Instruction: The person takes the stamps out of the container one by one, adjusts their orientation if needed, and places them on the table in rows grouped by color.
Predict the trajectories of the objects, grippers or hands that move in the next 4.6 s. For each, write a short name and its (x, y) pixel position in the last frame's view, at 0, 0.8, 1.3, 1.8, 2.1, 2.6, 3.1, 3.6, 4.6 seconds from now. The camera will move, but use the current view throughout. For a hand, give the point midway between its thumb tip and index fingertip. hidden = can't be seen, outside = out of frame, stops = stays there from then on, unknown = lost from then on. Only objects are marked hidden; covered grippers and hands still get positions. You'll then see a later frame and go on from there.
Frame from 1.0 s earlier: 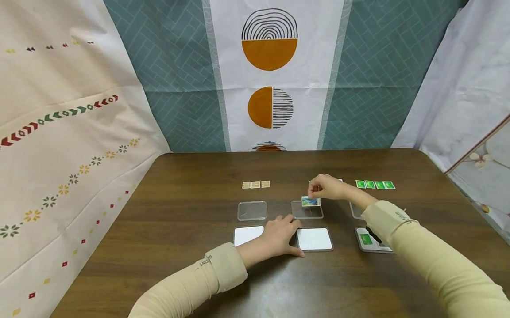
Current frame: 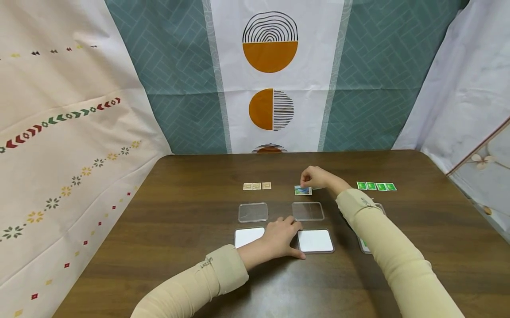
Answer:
right hand: (300, 187) (300, 184) (301, 183) (303, 183) (303, 184) (303, 184) (306, 183) (307, 181) (314, 183)

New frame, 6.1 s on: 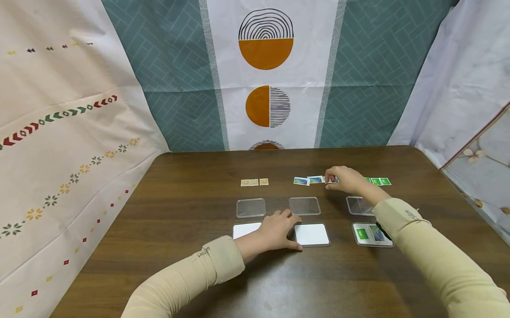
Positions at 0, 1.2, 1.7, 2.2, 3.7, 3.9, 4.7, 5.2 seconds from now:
left hand: (300, 235) (309, 234) (318, 236) (338, 237) (357, 239) stops
right hand: (326, 186) (348, 190) (359, 196) (368, 206) (368, 229) (366, 231) (364, 232) (362, 232)

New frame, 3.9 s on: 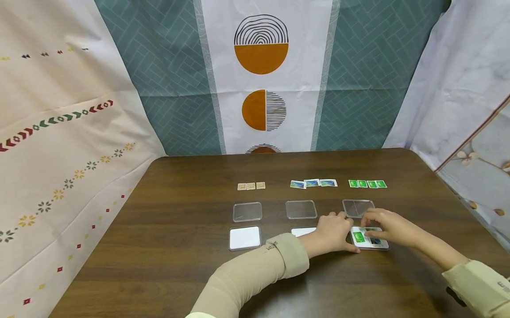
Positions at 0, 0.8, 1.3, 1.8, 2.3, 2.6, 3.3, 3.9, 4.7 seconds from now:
small green stamp: (359, 237) (359, 237) (359, 237) (359, 236) (359, 235) (359, 235) (359, 233) (362, 231) (364, 219)
right hand: (363, 233) (360, 235) (358, 235) (358, 236) (357, 235) (357, 232) (356, 229) (360, 227) (362, 216)

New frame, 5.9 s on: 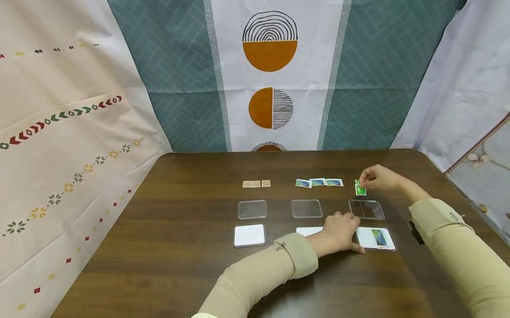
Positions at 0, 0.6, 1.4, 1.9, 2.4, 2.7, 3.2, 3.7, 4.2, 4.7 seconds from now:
small green stamp: (361, 190) (353, 183) stops
right hand: (359, 187) (352, 180) (350, 180) (351, 179) (351, 179) (354, 178) (356, 178) (356, 180) (361, 183) (366, 188)

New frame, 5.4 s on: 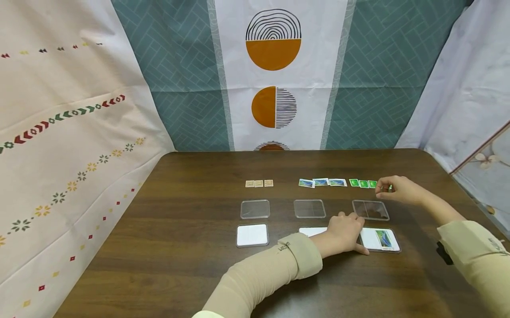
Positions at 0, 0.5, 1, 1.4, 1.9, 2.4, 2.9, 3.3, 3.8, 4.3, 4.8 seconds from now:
right hand: (376, 196) (382, 207) (383, 218) (385, 225) (386, 232) (383, 236) (381, 240) (381, 241) (380, 240) stops

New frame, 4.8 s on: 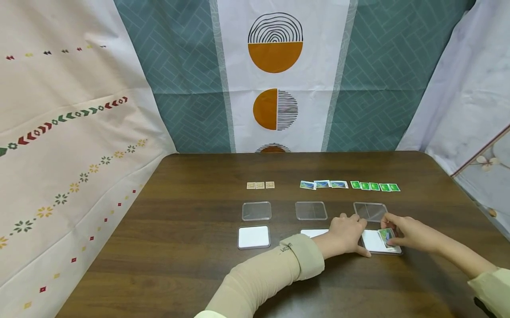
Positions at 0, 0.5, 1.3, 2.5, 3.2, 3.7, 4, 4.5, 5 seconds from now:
blue landscape stamp: (387, 237) (389, 236) (391, 237) (388, 223) (378, 217) (358, 211) (342, 203) (319, 193) (299, 186)
left hand: (366, 243) (366, 242) (366, 244) (361, 243) (352, 247) (332, 249) (320, 251) (297, 255) (280, 261)
right hand: (383, 239) (382, 232) (386, 231) (385, 219) (375, 213) (354, 207) (339, 199) (314, 189) (295, 183)

